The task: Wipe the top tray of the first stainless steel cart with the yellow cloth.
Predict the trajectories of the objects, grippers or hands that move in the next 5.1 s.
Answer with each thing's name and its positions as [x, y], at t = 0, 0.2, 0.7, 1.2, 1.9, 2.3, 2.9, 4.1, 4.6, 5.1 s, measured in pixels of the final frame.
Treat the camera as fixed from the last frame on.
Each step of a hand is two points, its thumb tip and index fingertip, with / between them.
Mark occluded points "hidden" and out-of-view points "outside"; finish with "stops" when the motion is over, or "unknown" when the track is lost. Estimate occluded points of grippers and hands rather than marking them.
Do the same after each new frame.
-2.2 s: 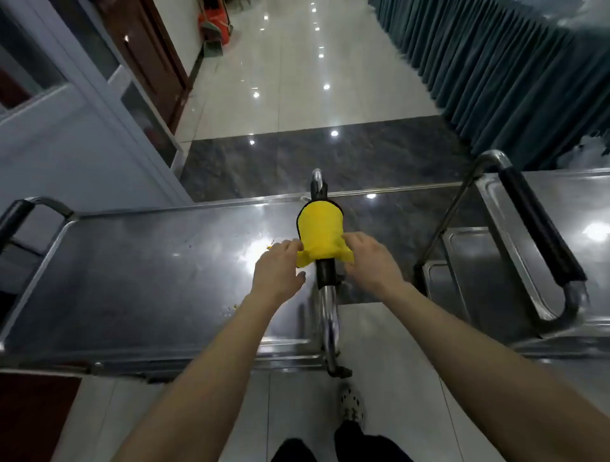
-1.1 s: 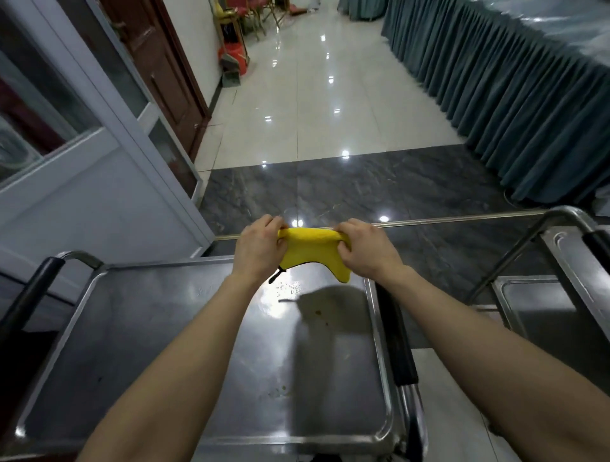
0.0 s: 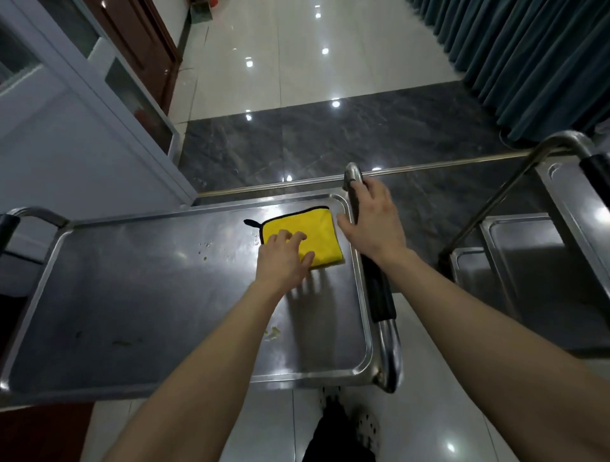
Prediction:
yellow cloth with black trim: [301, 238] [301, 240] [302, 223] [306, 300] [305, 268] [309, 222] [305, 337] [267, 346] [213, 348] [206, 350]
left hand: [312, 251]/[303, 235] [327, 238]/[316, 216] [333, 221]/[319, 198] [339, 304]/[323, 273] [336, 264]/[319, 241] [342, 220]/[325, 201] [340, 343]/[326, 309] [164, 330]/[148, 307] [153, 335]/[138, 316] [74, 346]/[77, 323]
right hand: [341, 213]/[356, 184] [352, 227]/[361, 185] [351, 217]/[362, 183] [348, 212]/[360, 177] [362, 257]/[364, 208] [362, 254]/[364, 207] [358, 251]/[362, 204] [235, 337]/[276, 317] [185, 353]/[197, 322] [169, 347]/[199, 321]

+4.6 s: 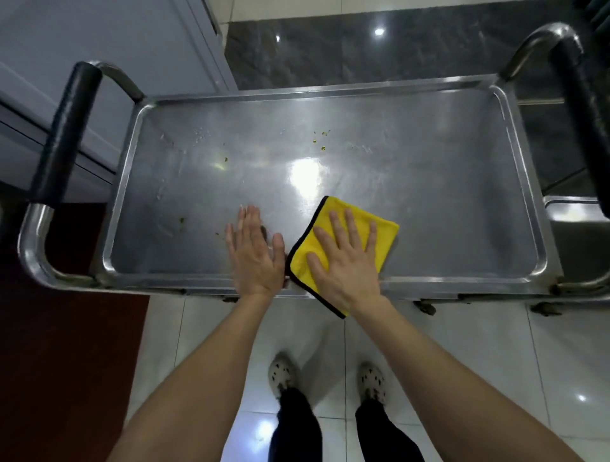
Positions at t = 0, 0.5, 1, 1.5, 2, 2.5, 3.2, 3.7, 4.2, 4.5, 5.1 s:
yellow cloth with black trim: [343, 252] [336, 253] [306, 251] [304, 257] [270, 259] [130, 271] [174, 249] [178, 212] [177, 119] [162, 209] [179, 127]
left hand: [273, 231]/[253, 210] [189, 231]/[186, 208] [202, 250]/[190, 220] [301, 215]/[333, 210] [242, 232]/[248, 220] [96, 254]/[87, 230] [59, 169]/[55, 144] [82, 132]/[68, 98] [77, 134]/[60, 97] [87, 135]/[64, 96] [86, 142]/[55, 93]
right hand: [312, 254]/[321, 224] [290, 246]/[322, 223] [284, 255]/[293, 229] [316, 284]/[340, 285] [306, 272]/[307, 265] [181, 263]/[180, 255] [133, 266]/[154, 233] [140, 228]/[159, 196] [140, 130]/[159, 111] [125, 228]/[138, 198] [144, 134]/[165, 114]

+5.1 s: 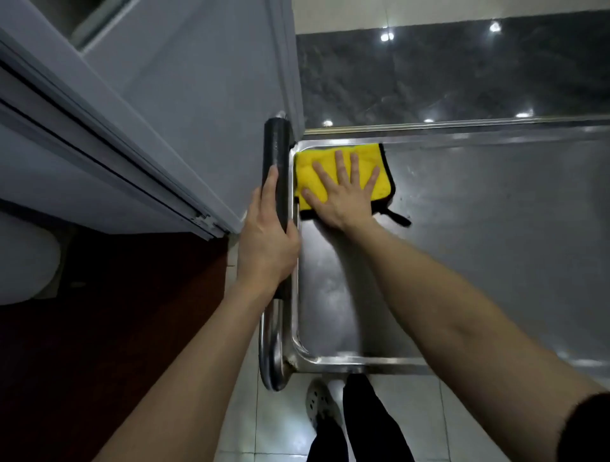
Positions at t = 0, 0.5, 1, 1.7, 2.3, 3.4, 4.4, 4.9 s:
yellow cloth with black trim: [343, 179] [342, 258] [440, 321] [412, 190] [423, 298] [501, 305] [510, 269] [529, 152]
left hand: [291, 215]/[270, 163] [292, 213]/[273, 162] [331, 239]/[317, 174] [351, 266]/[351, 191] [352, 268]/[352, 190] [423, 270]/[421, 191] [450, 222]/[460, 167] [449, 241]/[461, 165]
right hand: [307, 189]/[320, 163] [305, 283]/[311, 248] [399, 339]/[413, 299] [374, 197]/[387, 170] [383, 318]/[392, 278] [458, 314]/[480, 278] [469, 284]/[484, 247] [496, 160]/[508, 134]

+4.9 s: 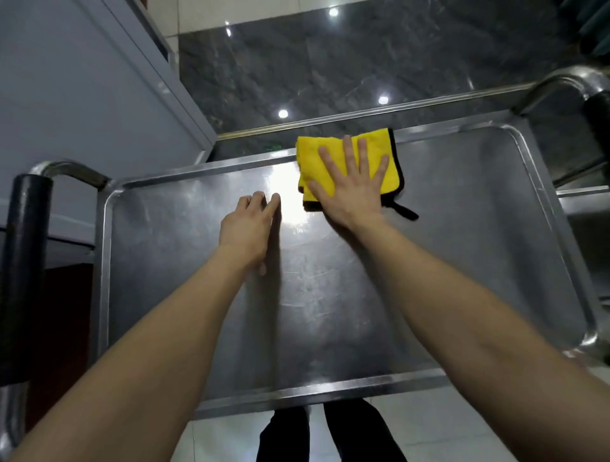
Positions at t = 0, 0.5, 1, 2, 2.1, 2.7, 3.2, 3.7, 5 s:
yellow cloth with black trim: [348, 169] [365, 289] [424, 260] [422, 196] [427, 265] [464, 241] [503, 213] [475, 356] [373, 373]
left hand: [265, 276]/[274, 193] [273, 272]/[280, 197] [322, 268]/[343, 193] [317, 268]/[342, 191] [318, 268]/[342, 191] [382, 279]/[388, 215] [382, 280]/[387, 213] [360, 317]/[348, 293] [223, 409]/[214, 401]
right hand: [314, 181]/[329, 150] [330, 304]/[345, 266] [392, 271]/[409, 235] [391, 213]/[400, 179] [397, 287]/[406, 248] [436, 256]/[442, 221] [473, 225]/[483, 194] [446, 377]/[453, 337] [334, 399]/[363, 338]

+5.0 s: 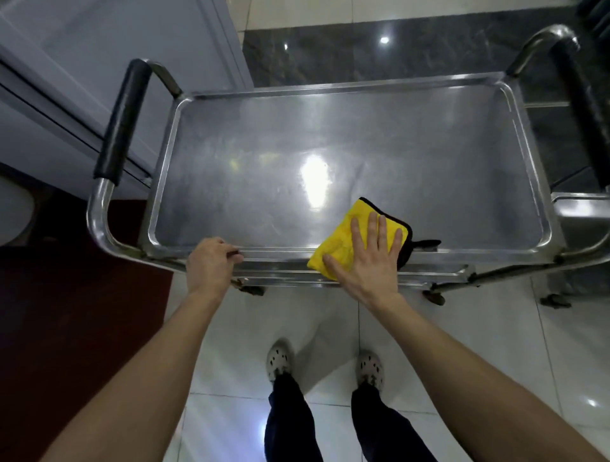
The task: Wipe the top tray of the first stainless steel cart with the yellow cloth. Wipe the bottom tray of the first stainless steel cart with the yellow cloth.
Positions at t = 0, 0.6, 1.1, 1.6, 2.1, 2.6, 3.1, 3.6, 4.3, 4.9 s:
yellow cloth with black trim: [362, 243] [253, 243] [219, 249] [223, 324] [213, 356] [185, 352] [228, 312] [243, 273] [249, 268] [249, 238]
left hand: [241, 254]/[235, 249] [180, 252]/[185, 255] [166, 269]/[185, 253] [198, 339]/[198, 307] [197, 348]/[199, 338] [158, 333]/[157, 323] [207, 306]/[208, 301] [215, 276]/[220, 267] [196, 249]/[200, 258] [201, 245]/[204, 250]
right hand: [328, 255]/[359, 220] [226, 268]/[236, 223] [217, 267]/[199, 248] [227, 326]/[229, 301] [213, 369]/[234, 327] [219, 343]/[225, 338] [247, 306]/[255, 301] [239, 271]/[245, 263] [230, 276]/[237, 254] [227, 244]/[235, 223]

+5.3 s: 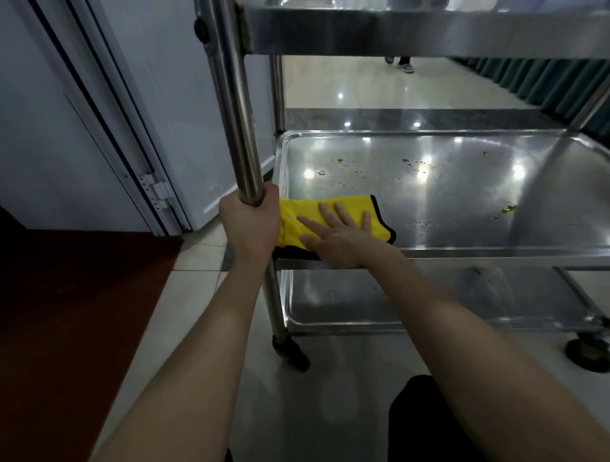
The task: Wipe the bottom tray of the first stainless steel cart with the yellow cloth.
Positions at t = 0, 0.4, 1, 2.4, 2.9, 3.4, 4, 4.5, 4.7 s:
yellow cloth with black trim: [332, 225] [321, 195] [322, 192] [422, 219] [438, 225] [519, 220] [479, 215] [487, 215] [498, 216]
left hand: [270, 185]/[263, 215] [270, 189]/[262, 217] [267, 187]/[259, 215] [258, 178]/[262, 192] [399, 200]/[376, 198] [391, 199]/[365, 201] [401, 201]/[376, 199] [399, 203]/[378, 201] [407, 202]/[384, 200]
right hand: [306, 239]/[303, 214] [283, 202]/[295, 182] [282, 196]/[299, 180] [395, 216]/[402, 190] [406, 219]/[417, 193] [493, 212]/[501, 189] [458, 219]/[452, 192] [456, 217]/[453, 194] [473, 214]/[478, 189]

